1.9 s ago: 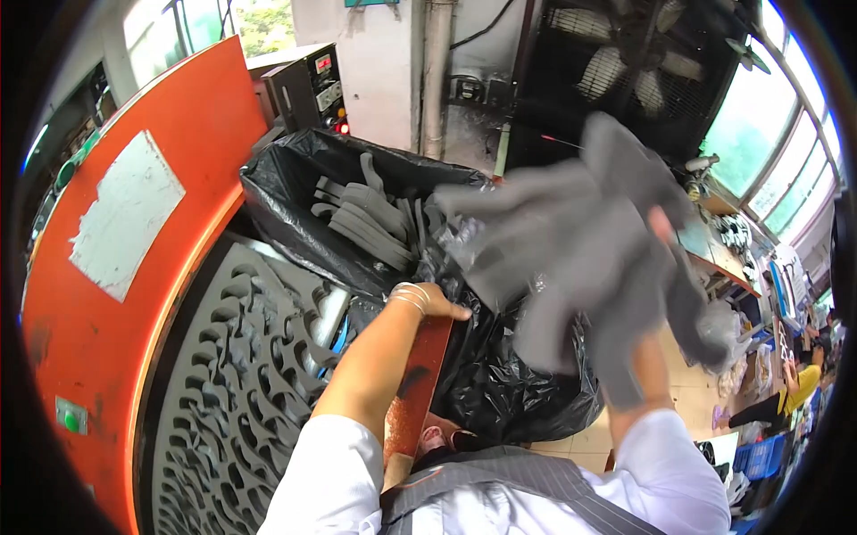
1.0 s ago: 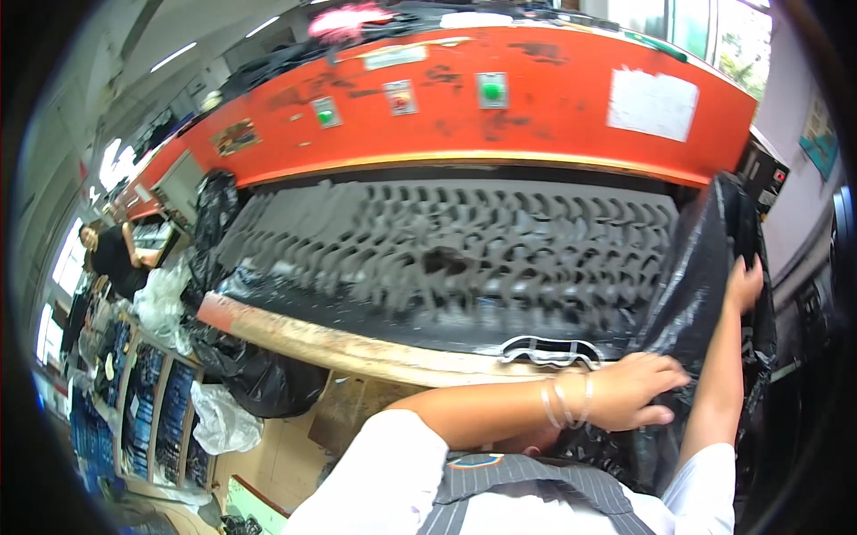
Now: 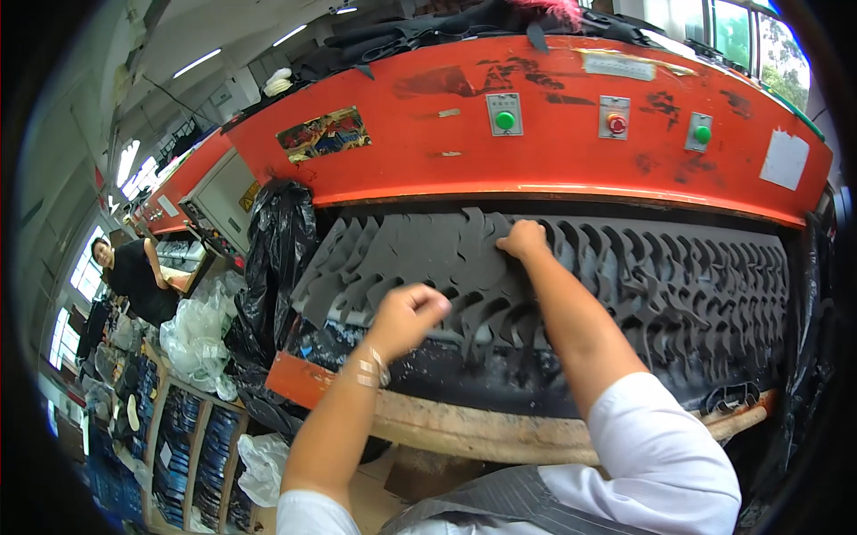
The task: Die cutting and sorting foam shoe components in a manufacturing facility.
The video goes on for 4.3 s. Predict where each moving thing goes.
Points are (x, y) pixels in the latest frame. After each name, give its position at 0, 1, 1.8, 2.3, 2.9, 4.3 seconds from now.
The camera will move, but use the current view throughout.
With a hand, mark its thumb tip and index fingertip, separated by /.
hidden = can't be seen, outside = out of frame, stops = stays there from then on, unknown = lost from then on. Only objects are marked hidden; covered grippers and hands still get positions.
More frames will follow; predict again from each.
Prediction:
fanned bunch of gray foam cutouts: (506, 251) (507, 237) (510, 255) (486, 259) (463, 236) (607, 436)
fanned bunch of gray foam cutouts: hidden (378, 218) (418, 214) (406, 234) (250, 269) (436, 242)
left hand: (446, 305)/(443, 307) (390, 218)/(378, 216) (428, 218)/(413, 214) (421, 232)/(409, 233) (236, 267)/(252, 243) (447, 236)/(442, 241)
right hand: (499, 245)/(517, 236) (473, 194)/(488, 195) (488, 217)/(502, 216) (435, 205)/(442, 186) (450, 209)/(476, 213) (636, 397)/(645, 397)

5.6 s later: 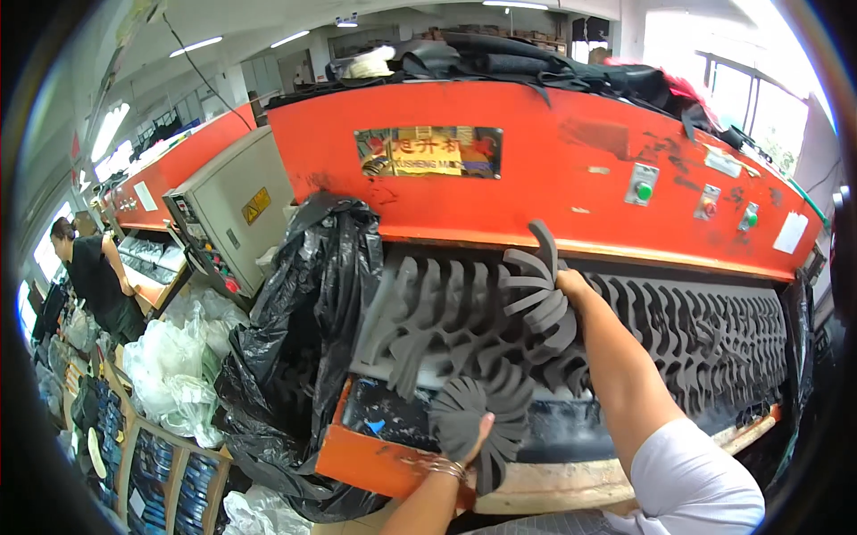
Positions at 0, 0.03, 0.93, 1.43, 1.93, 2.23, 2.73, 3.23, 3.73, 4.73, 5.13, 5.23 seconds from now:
curved metal cutting die: hidden hidden (768, 405) (768, 405) (768, 405) (768, 405) (768, 405) (755, 418) (704, 443) stops
large perforated gray foam sheet: (589, 328) (589, 328) (589, 328) (589, 328) (589, 328) (589, 328) (589, 328) (589, 328) (657, 333) (653, 339) (663, 324) (665, 322)
fanned bunch of gray foam cutouts: (541, 290) (568, 290) hidden hidden hidden (798, 391) hidden hidden hidden hidden hidden hidden
fanned bunch of gray foam cutouts: (479, 417) (496, 414) (797, 343) (826, 332) hidden hidden hidden hidden hidden hidden hidden hidden
black plastic bag: (798, 341) (798, 341) (798, 341) (798, 341) (806, 366) (819, 354) (807, 345) stops
left hand: (504, 409)/(491, 406) (501, 409)/(488, 412) (805, 335)/(798, 324) unknown

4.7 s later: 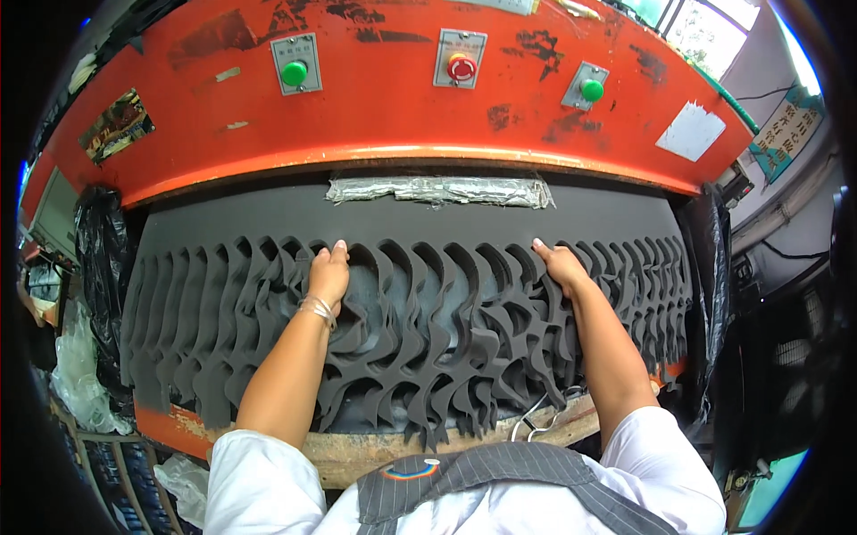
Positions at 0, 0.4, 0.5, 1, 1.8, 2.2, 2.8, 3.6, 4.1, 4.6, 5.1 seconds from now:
curved metal cutting die: (538, 417) (538, 417) (538, 417) (538, 417) hidden hidden (521, 248) (393, 219) (393, 219) (393, 219) (439, 252)
large perforated gray foam sheet: (428, 294) (436, 277) (435, 275) (448, 274) (449, 288) (389, 281) (357, 280) (487, 261) (437, 272) (458, 274) (458, 274)
left hand: (342, 241)/(346, 257) (343, 250)/(343, 269) (339, 252)/(338, 272) (362, 338)/(347, 333) (251, 263)/(249, 254) (316, 260)/(299, 269) (298, 277)/(280, 268) (278, 209)/(290, 209) (288, 232)/(288, 236) (314, 246)/(298, 231) (386, 266)/(373, 237)
right hand: (537, 242)/(539, 258) (541, 255)/(548, 270) (538, 258)/(545, 276) (591, 370)/(599, 366) (557, 373)/(564, 351) (549, 371)/(552, 352) (533, 308)/(548, 286) (583, 219)/(597, 233) (593, 229)/(617, 246) (432, 248)/(449, 204) (475, 283)/(488, 277)

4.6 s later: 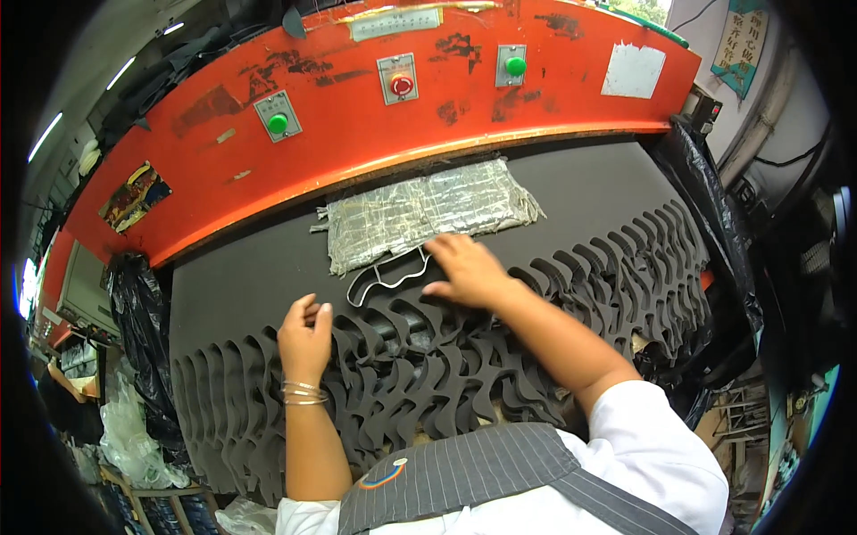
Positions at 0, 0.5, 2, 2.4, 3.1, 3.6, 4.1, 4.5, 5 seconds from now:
curved metal cutting die: (388, 274) (444, 284) (404, 224) (383, 237) (416, 245) (418, 270) (522, 271) (486, 314) (376, 282)
flat tape-wrapped pad: (428, 214) (428, 214) (362, 206) hidden hidden hidden hidden hidden hidden
white wax slab: hidden hidden hidden outside outside outside (527, 167) (500, 228) (535, 145)
left hand: (330, 311)/(314, 300) (398, 311)/(380, 288) (423, 326)/(418, 311) (401, 312)/(379, 286) (444, 271)/(402, 254) (418, 278)/(429, 267) (500, 258)/(536, 239) (454, 282)/(490, 263) (354, 292)/(383, 269)
right hand: (434, 285)/(440, 242) (481, 306)/(493, 297) (409, 216)/(407, 233) (394, 225)/(400, 242) outside (628, 24)/(614, 23) (550, 176)/(545, 180) (524, 219)/(520, 221) (546, 141)/(540, 137)

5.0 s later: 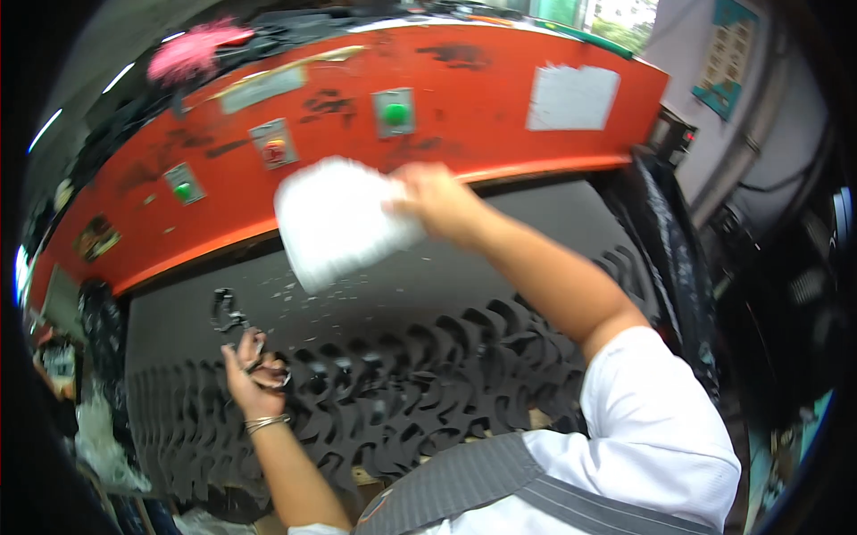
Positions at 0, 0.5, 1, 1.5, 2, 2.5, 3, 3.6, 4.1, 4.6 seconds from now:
curved metal cutting die: (248, 337) (448, 260) (574, 192) (599, 190) (601, 192) (602, 204) hidden hidden hidden hidden
large perforated gray foam sheet: (388, 341) (388, 341) (388, 341) (388, 341) (388, 341) (497, 311) (514, 357) (514, 357) (514, 357) (550, 350)
white wax slab: (344, 221) (511, 19) hidden hidden hidden (548, 21) stops
wood-edged sliding press table: hidden hidden hidden hidden hidden hidden (544, 408) (562, 374) (548, 371) (535, 383)
left hand: (223, 345)/(252, 327) (431, 293)/(432, 248) (565, 216)/(584, 196) (577, 207)/(574, 179) (582, 209)/(579, 182) (547, 278)/(543, 252) (163, 296)/(130, 301) (526, 401)/(515, 393) (532, 405)/(535, 375) (525, 402)/(527, 378)
right hand: (385, 206)/(392, 197) outside (594, 242)/(593, 218) (610, 227)/(610, 203) (611, 231)/(608, 210) (656, 228)/(659, 217) (456, 219)/(464, 187) (520, 389)/(525, 360) (542, 377)/(542, 363) (540, 378)/(540, 367)

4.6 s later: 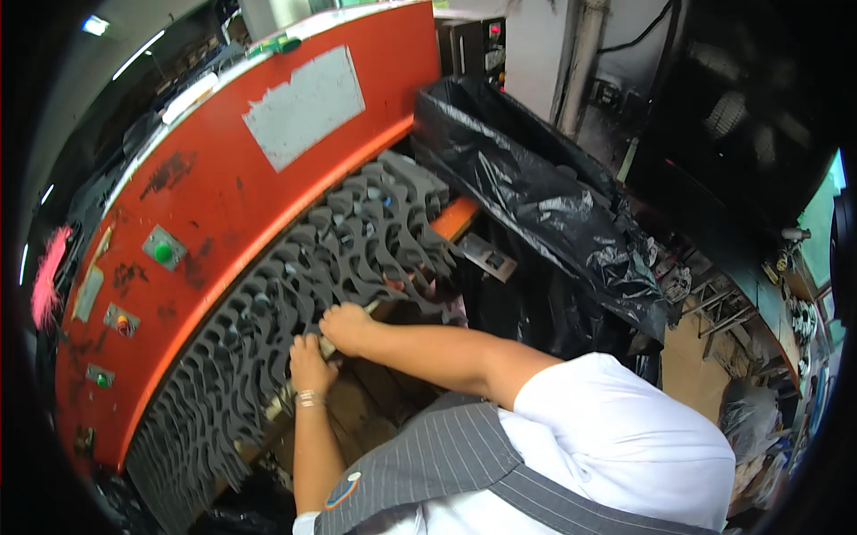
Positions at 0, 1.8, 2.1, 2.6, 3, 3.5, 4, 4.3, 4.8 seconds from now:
curved metal cutting die: hidden (581, 95) (562, 130) (543, 208) (567, 154) (603, 168) (371, 161) (353, 164) (358, 152)
large perforated gray foam sheet: (274, 314) (301, 341) stops
curved gray foam pieces: hidden (366, 146) (353, 158) (467, 73) hidden hidden hidden hidden hidden
stack of curved gray foam pieces: hidden hidden hidden hidden (543, 186) (498, 140) (499, 169) stops
wood-edged sliding press table: (319, 345) (455, 241) (455, 241) hidden hidden hidden hidden hidden hidden
left hand: (336, 364)/(317, 343) (374, 161)/(372, 159) (361, 152)/(350, 157) (483, 76)/(466, 79) (568, 174)/(550, 156) (507, 135)/(484, 131) (350, 210)/(337, 198) (348, 211)/(336, 199) (361, 177)/(346, 166)
right hand: (335, 338)/(333, 329) (596, 139)/(590, 128) (560, 154)/(567, 152) (544, 211)/(535, 216) (559, 214)/(564, 192) (597, 213)/(604, 202) (404, 201)/(399, 174) (368, 199)/(364, 171) (379, 183)/(371, 163)

